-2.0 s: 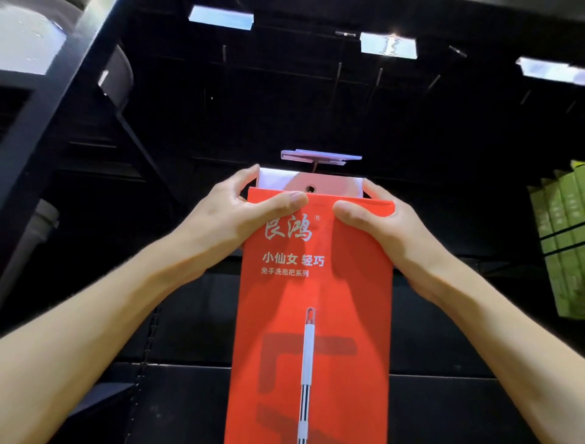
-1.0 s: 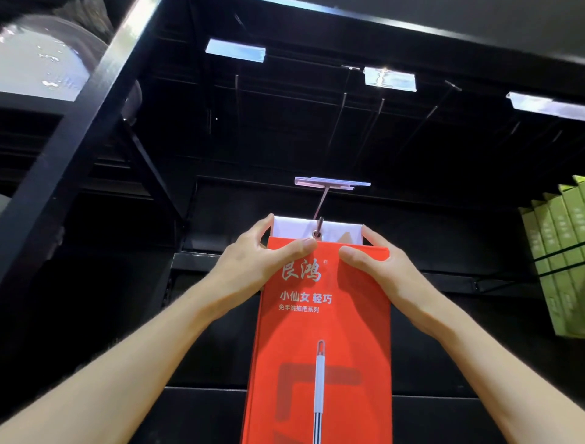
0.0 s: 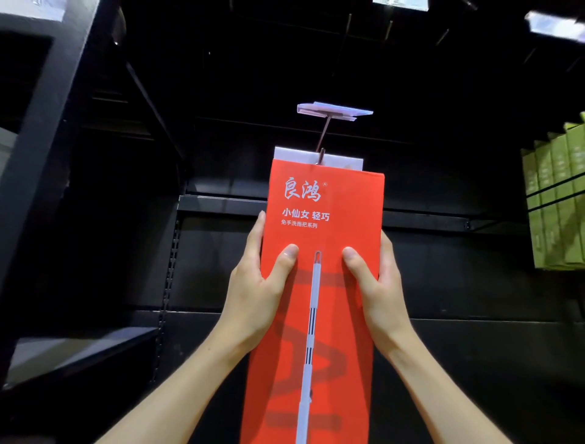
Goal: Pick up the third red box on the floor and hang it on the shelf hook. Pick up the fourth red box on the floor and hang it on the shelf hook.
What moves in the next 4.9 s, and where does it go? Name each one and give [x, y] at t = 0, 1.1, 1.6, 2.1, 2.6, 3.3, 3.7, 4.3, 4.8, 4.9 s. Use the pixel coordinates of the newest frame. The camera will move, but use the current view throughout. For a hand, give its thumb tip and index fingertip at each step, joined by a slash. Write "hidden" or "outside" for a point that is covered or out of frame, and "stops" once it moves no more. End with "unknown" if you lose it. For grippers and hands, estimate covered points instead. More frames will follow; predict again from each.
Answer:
long red mop box: [314, 316] [347, 345] [368, 387] outside outside hidden hidden hidden hidden hidden
left hand: [294, 244]/[269, 207] [290, 252]/[275, 230] [293, 348]/[272, 328] outside unknown
right hand: [346, 249]/[360, 222] [345, 262]/[358, 234] [345, 344]/[351, 314] outside unknown

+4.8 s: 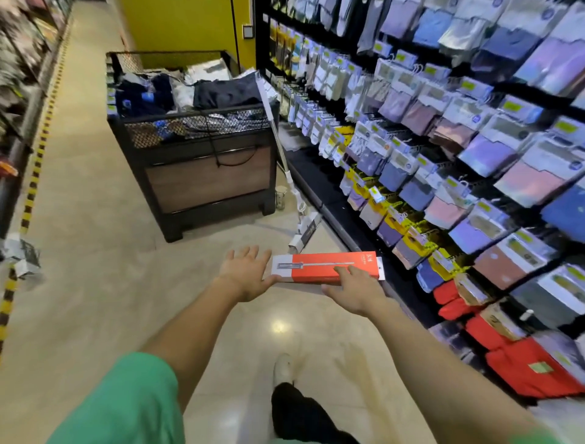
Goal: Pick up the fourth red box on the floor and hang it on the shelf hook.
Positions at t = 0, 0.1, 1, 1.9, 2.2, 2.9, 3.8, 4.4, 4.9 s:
long red mop box: [327, 267] [327, 267] [327, 267] [327, 267] [327, 267] [327, 267] [338, 267] [334, 251] [325, 237]
left hand: [280, 272]/[269, 245] [274, 260]/[263, 238] [289, 187]/[285, 176] [327, 166]/[335, 165] [341, 182]/[351, 182] [365, 225]/[372, 225] [374, 254]/[373, 256] [367, 236]/[374, 236] [343, 222]/[363, 217]
right hand: [322, 285]/[338, 269] [313, 272]/[326, 258] [310, 196]/[321, 197] [337, 178]/[350, 191] [355, 198]/[367, 214] [371, 236]/[379, 254] [375, 265]/[376, 271] [364, 241]/[374, 252] [342, 225]/[364, 236]

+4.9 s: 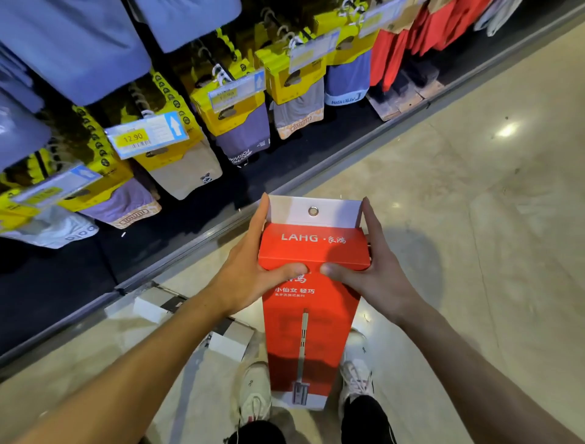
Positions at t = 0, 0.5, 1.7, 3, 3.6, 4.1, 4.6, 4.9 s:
long red mop box: [309, 307] [348, 304] hidden hidden hidden hidden hidden hidden
left hand: [308, 264]/[265, 191] [385, 270]/[298, 97] unknown
right hand: [323, 268]/[366, 195] [420, 272]/[530, 109] unknown

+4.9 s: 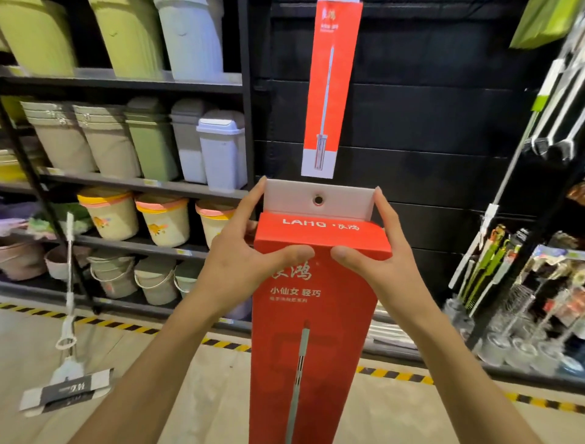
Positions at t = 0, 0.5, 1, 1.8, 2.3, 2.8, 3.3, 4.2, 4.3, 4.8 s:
long red mop box: [311, 325] [319, 210] [317, 169] [311, 115] [325, 75] [333, 53] [335, 45] [337, 19] stops
left hand: [312, 251]/[267, 173] [322, 165]/[291, 121] [319, 124]/[298, 95] [311, 69]/[296, 44] [322, 22]/outside [332, 2]/outside outside outside outside outside
right hand: [334, 250]/[376, 183] [332, 162]/[360, 128] [330, 129]/[348, 103] [321, 73]/[330, 51] [337, 23]/[337, 13] outside outside outside outside outside

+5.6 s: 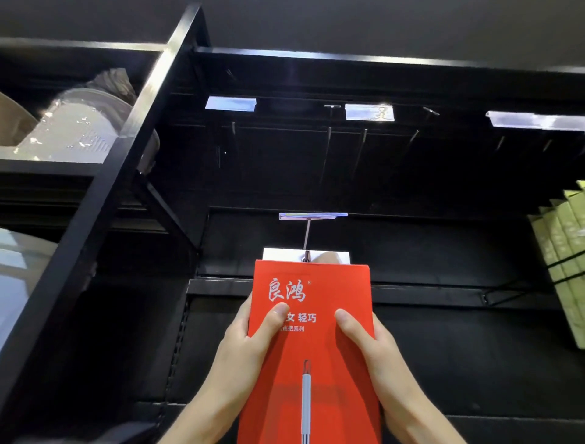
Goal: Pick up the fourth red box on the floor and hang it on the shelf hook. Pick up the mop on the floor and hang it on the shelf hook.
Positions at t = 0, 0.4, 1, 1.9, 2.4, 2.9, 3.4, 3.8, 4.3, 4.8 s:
long red mop box: [311, 355] [309, 373] [309, 383] [309, 411] outside outside outside outside outside hidden
left hand: [289, 301]/[286, 288] [291, 315]/[287, 301] [284, 323]/[288, 312] [283, 331]/[284, 321] [275, 438]/[273, 430] outside unknown
right hand: [338, 314]/[329, 298] [338, 328]/[330, 311] [338, 329]/[329, 316] [336, 338]/[330, 325] [341, 438]/[336, 403] outside unknown

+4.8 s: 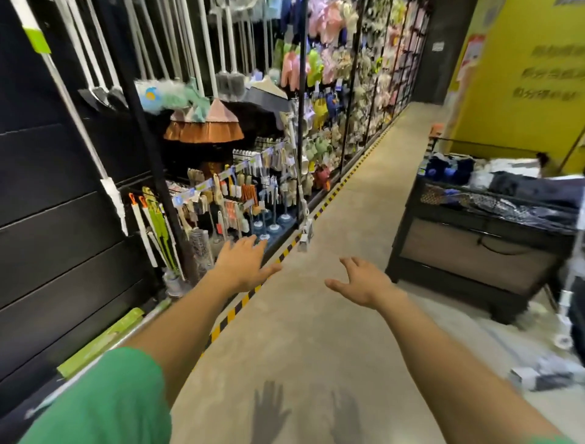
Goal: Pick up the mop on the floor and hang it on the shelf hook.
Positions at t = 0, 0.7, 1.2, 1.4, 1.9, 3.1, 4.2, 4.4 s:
white flat mop with metal handle: [301, 192] [301, 192] [301, 192] [301, 192] [301, 192] [301, 192] [285, 189] [288, 191]
left hand: [281, 263]/[265, 236] [298, 198]/[286, 187] [303, 183]/[292, 176] [305, 173]/[294, 166] [308, 161]/[299, 156] [299, 132]/[290, 129] [297, 126]/[291, 116] [300, 126]/[293, 117]
right hand: [326, 278]/[342, 256] [326, 207]/[338, 199] [325, 188]/[334, 182] [326, 179]/[333, 175] [328, 167]/[333, 162] [305, 143]/[304, 139] [299, 135]/[294, 127] [301, 139]/[296, 131]

